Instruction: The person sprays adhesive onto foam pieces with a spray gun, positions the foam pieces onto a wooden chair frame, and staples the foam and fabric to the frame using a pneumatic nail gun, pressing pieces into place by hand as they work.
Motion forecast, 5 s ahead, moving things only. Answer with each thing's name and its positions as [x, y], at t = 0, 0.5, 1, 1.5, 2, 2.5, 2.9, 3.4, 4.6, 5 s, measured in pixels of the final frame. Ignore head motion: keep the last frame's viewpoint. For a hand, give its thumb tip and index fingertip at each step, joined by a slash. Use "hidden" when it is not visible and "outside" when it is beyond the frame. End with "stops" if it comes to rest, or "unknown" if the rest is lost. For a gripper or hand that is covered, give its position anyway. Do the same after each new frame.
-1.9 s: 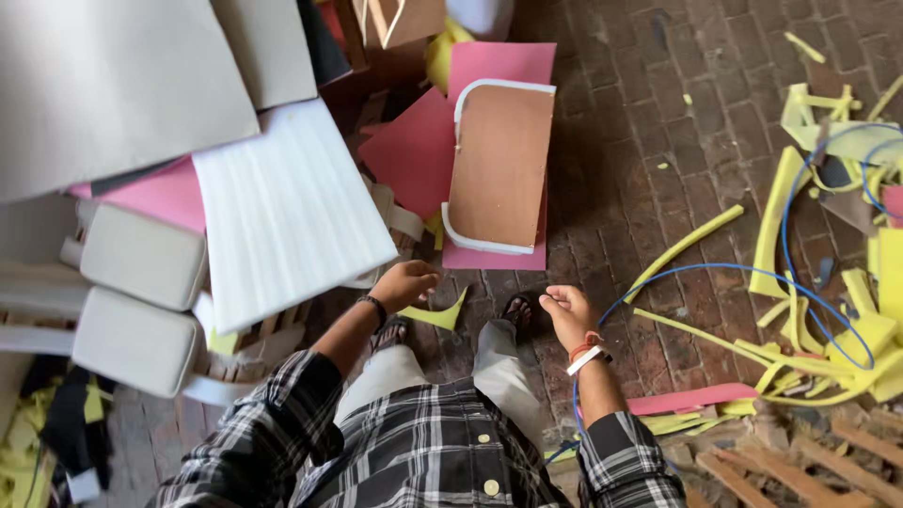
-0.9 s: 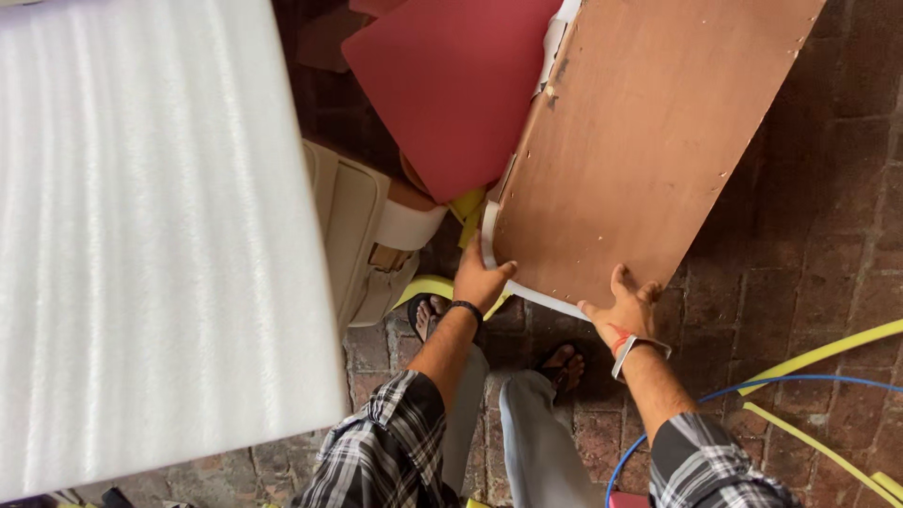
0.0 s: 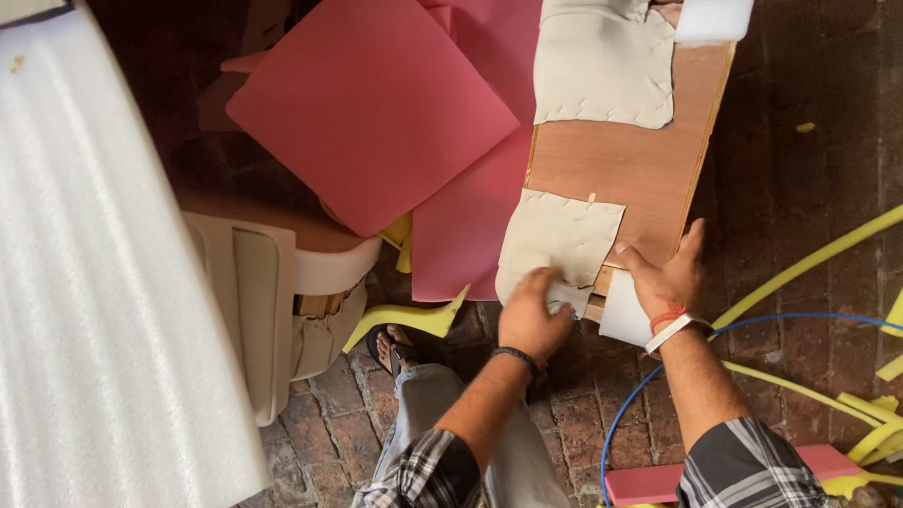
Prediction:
wooden chair frame with white foam and fabric: [621, 158] [633, 174] [579, 169] [584, 189] [381, 218] outside outside outside outside outside
left hand: [568, 307]/[559, 270] [566, 287]/[505, 236] [489, 254]/[463, 232] [443, 276]/[441, 268] [257, 445]/[264, 393] outside outside outside outside outside
right hand: [618, 249]/[694, 218] [650, 254]/[672, 239] [647, 221]/[637, 233] [726, 258]/[690, 248] [786, 237]/[698, 219] outside outside outside outside outside

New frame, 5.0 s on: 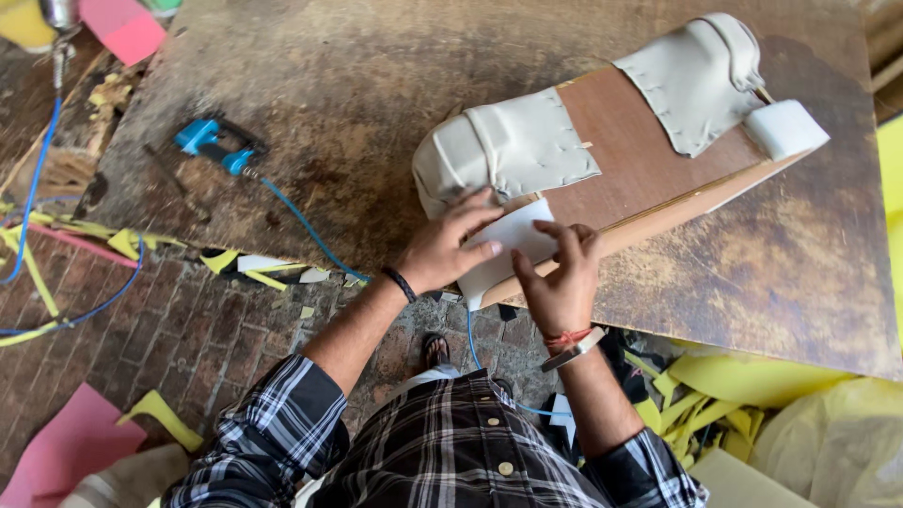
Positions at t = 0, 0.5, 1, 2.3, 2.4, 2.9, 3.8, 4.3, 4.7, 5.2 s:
wooden chair frame with white foam and fabric: [614, 155] [584, 149] [415, 208] [415, 208] [415, 208] [415, 208] [415, 208] [600, 211] [642, 204] [635, 192]
metal spray gun with blue hose: [59, 25] [59, 25] [59, 25] [64, 24] [92, 35] [108, 52] outside outside [835, 352] [722, 239]
left hand: [498, 248]/[497, 206] [384, 281]/[384, 251] [198, 272]/[208, 252] [113, 119]/[114, 115] [133, 110]/[125, 104] [131, 127]/[137, 128] [256, 390]/[300, 385] [541, 338]/[596, 312] [575, 291]/[589, 271] [533, 277]/[526, 269]
right hand: [515, 257]/[547, 225] [526, 238]/[573, 201] [377, 222]/[392, 201] [44, 73]/[55, 64] [47, 73]/[61, 63] [100, 127]/[128, 121] [334, 474]/[365, 474] [539, 474]/[591, 467] [689, 379]/[719, 347] [653, 310]/[659, 278]

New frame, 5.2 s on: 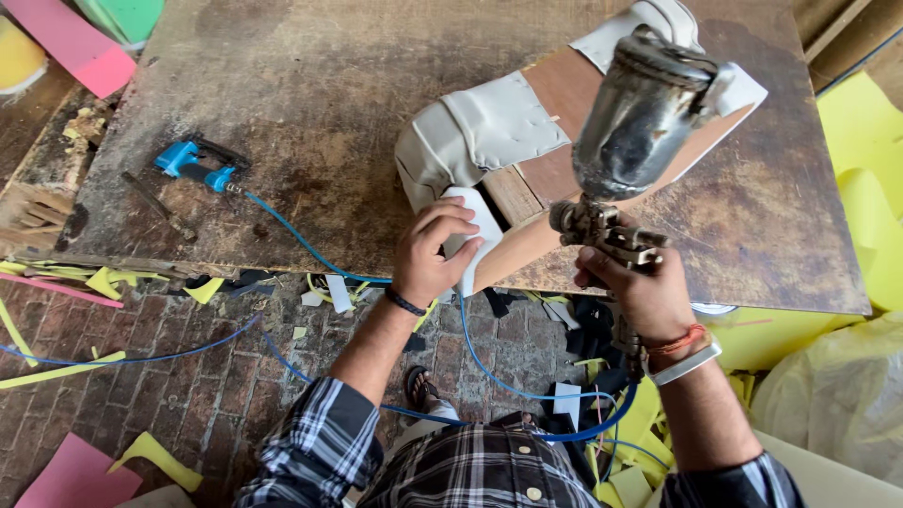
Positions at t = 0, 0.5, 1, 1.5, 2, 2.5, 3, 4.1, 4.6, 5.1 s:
wooden chair frame with white foam and fabric: [557, 144] [553, 149] [553, 149] [553, 149] [553, 149] [553, 149] [556, 136] [526, 148] stops
metal spray gun with blue hose: [632, 172] [655, 167] [677, 196] [693, 181] [684, 209] [665, 200] [684, 162] [547, 111] [549, 99] [543, 108]
left hand: [480, 238]/[471, 230] [488, 234]/[481, 226] [494, 235]/[486, 227] [496, 234]/[490, 225] [492, 234]/[487, 226] [489, 239]/[483, 229] [502, 201]/[496, 181] [415, 200]/[390, 201] [414, 199]/[383, 202] [416, 200]/[379, 203]
right hand: [587, 251]/[592, 224] [605, 252]/[611, 238] [623, 279]/[627, 272] [629, 267]/[635, 259] [622, 296]/[629, 287] [612, 288]/[608, 267] [637, 240]/[628, 220] [560, 192]/[537, 169] [559, 179]/[536, 156] [558, 188]/[535, 159]

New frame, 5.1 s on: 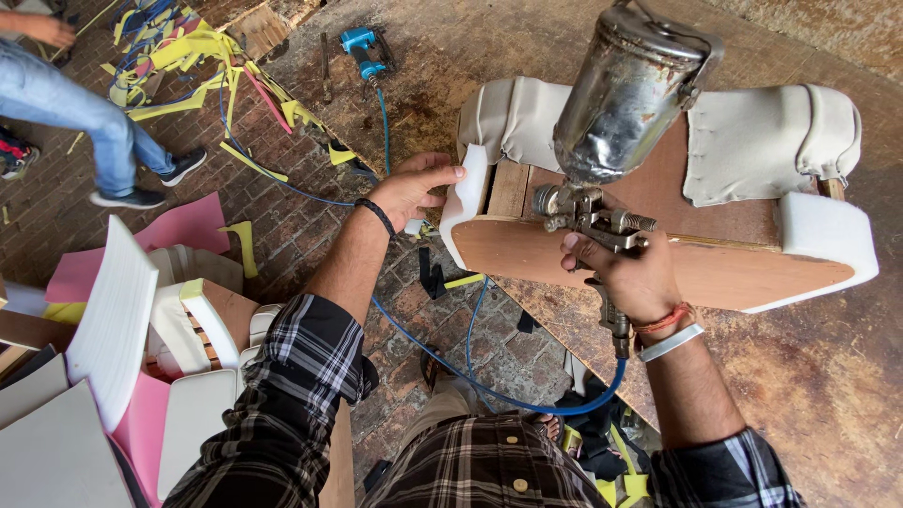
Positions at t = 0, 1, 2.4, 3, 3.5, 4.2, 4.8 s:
metal spray gun with blue hose: [614, 155] [659, 169] [295, 57] outside outside outside outside
left hand: [461, 173]/[447, 161] [471, 176]/[459, 164] [229, 147]/[258, 140] [267, 62]/[274, 35] [281, 4]/[284, 6] [334, 26]/[337, 24] [340, 66]/[348, 65]
right hand: [572, 240]/[580, 202] [610, 252]/[612, 217] [304, 127]/[313, 110] [264, 17]/outside [274, 1]/outside [294, 27]/[317, 28] [282, 83]/[317, 79]

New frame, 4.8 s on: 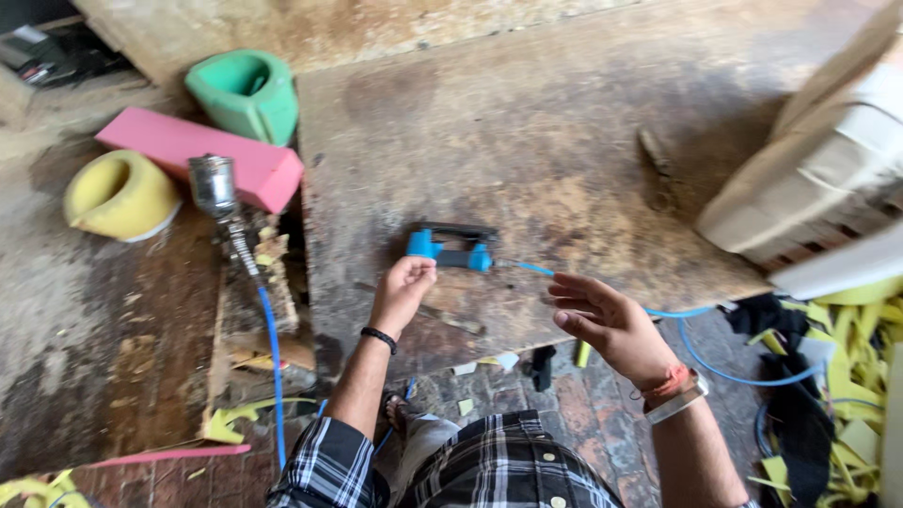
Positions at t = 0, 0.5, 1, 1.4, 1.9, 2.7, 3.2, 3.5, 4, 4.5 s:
left hand: [432, 274]/[431, 266] [700, 262]/[703, 256] outside outside outside/[882, 164] [855, 190]/[802, 180] [842, 178]/[789, 174] [891, 146]/[842, 141] [881, 150]/[852, 140] [836, 161]/[799, 148]
right hand: [560, 319]/[556, 280] [782, 390]/[776, 355] outside outside outside [866, 113]/[839, 111] [840, 135]/[822, 125] [846, 131]/[829, 123] [853, 127]/[839, 119] [851, 129]/[840, 120]

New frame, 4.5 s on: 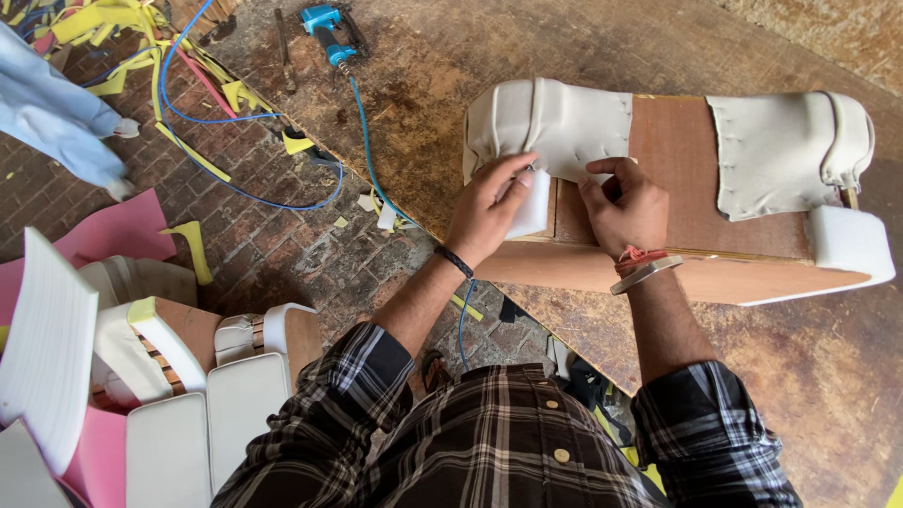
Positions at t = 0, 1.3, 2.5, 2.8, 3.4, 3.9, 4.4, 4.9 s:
left hand: [528, 181]/[532, 156] [539, 169]/[521, 124] [524, 171]/[532, 115] [521, 159]/[533, 117] [510, 161]/[495, 126] [509, 163]/[493, 133] [503, 158]/[480, 125] [539, 170]/[540, 115]
right hand: [586, 182]/[593, 171] [594, 185]/[592, 183] [585, 187]/[583, 181] [582, 179]/[577, 175] [567, 177]/[562, 173] [557, 166]/[551, 162] [554, 165]/[547, 160] [559, 166]/[555, 162]

